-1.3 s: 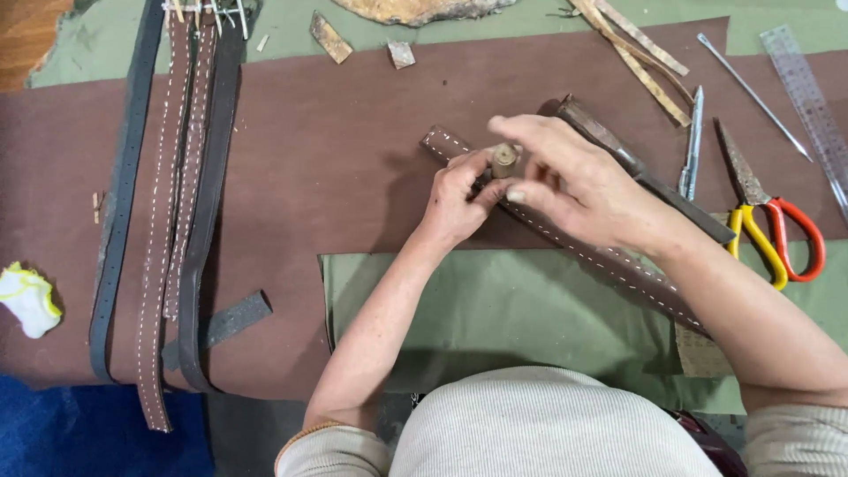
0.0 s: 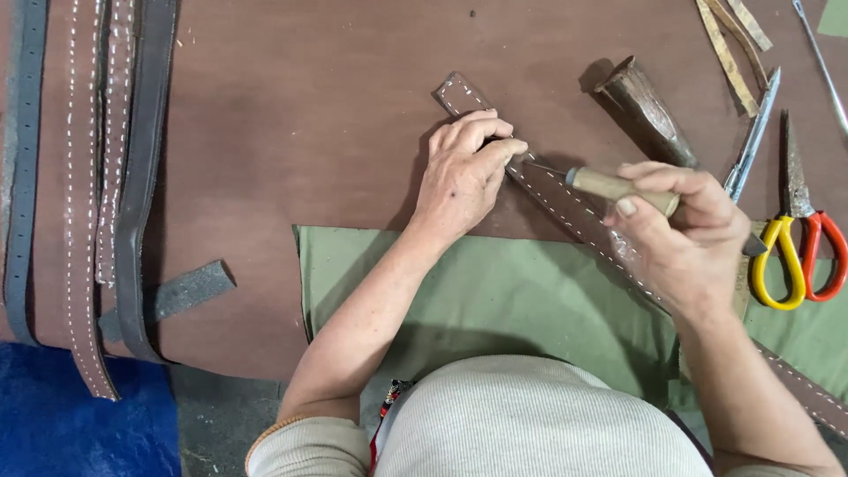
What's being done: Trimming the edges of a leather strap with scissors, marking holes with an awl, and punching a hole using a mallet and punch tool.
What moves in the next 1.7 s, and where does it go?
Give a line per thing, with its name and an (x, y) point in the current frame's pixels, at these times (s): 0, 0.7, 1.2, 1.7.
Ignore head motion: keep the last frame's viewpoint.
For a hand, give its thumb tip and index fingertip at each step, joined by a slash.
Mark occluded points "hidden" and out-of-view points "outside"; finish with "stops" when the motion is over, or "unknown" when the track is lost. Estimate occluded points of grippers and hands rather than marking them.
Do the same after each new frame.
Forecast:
wooden-handled awl: (604, 186) (585, 234) (612, 190) (551, 229)
left hand: (499, 151)/(522, 149) (513, 155)/(522, 150) (516, 164)/(523, 150) (515, 171)/(523, 149)
right hand: (622, 204)/(636, 188) (547, 225)/(555, 210) (584, 186)/(596, 172) (543, 257)/(536, 222)

